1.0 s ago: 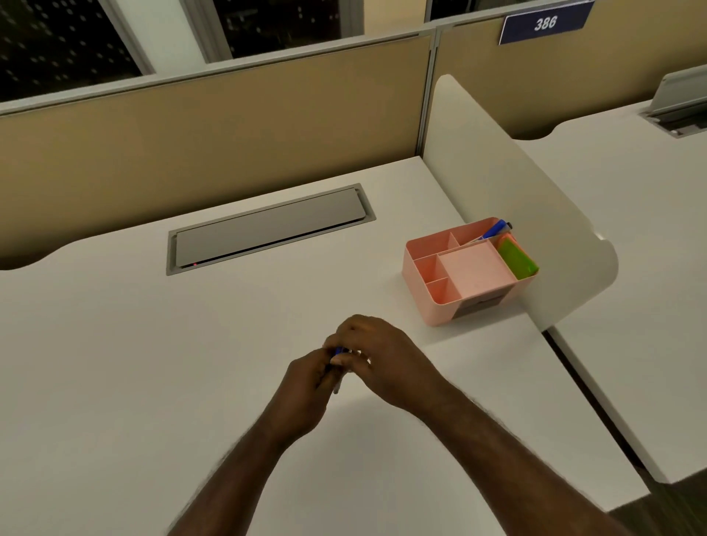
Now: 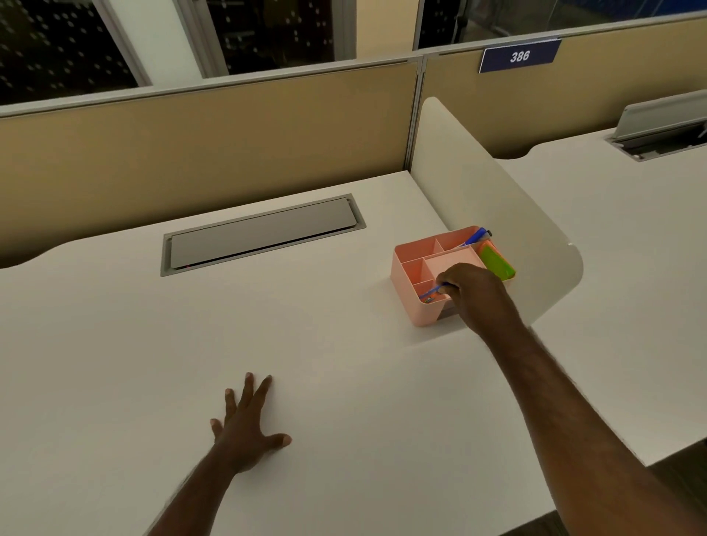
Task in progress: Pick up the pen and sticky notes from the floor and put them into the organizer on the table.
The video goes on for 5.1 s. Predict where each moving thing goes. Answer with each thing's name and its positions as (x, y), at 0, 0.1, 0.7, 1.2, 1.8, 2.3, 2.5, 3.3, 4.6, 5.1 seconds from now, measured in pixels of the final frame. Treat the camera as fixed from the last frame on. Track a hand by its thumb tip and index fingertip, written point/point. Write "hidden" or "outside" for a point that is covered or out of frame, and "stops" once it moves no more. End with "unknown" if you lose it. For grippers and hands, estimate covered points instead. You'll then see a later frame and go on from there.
left hand: (290, 436)/(265, 374) (289, 435)/(265, 375) (285, 472)/(279, 402) outside outside outside outside outside outside outside
right hand: (442, 288)/(441, 280) (435, 290)/(435, 283) (407, 506)/(426, 460) outside outside outside outside outside outside outside

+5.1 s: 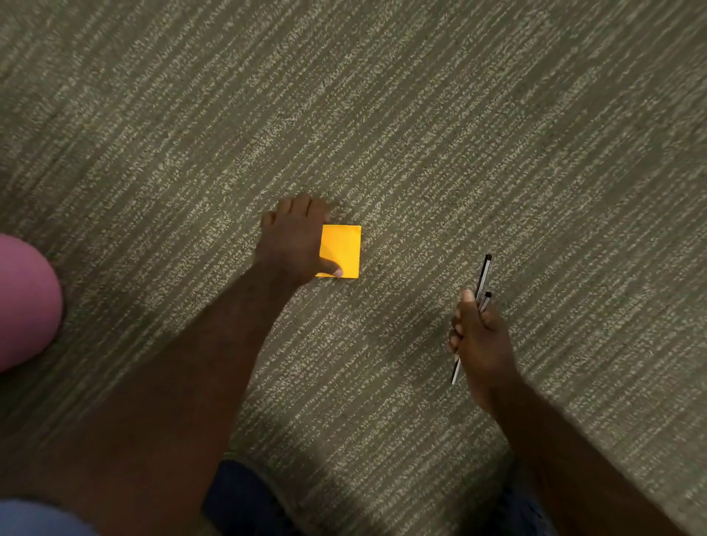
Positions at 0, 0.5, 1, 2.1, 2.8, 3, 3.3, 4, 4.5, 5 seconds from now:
silver pen with black tip: (478, 315) (536, 403) hidden hidden hidden hidden hidden hidden hidden hidden
silver pen with black tip: (472, 317) (507, 345) hidden hidden hidden hidden hidden hidden hidden hidden
orange-yellow sticky note pad: (331, 251) (259, 291) hidden hidden hidden hidden hidden hidden hidden hidden
left hand: (340, 274)/(322, 220) (211, 310)/(216, 330) unknown
right hand: (465, 293)/(458, 320) (473, 296)/(411, 260) unknown

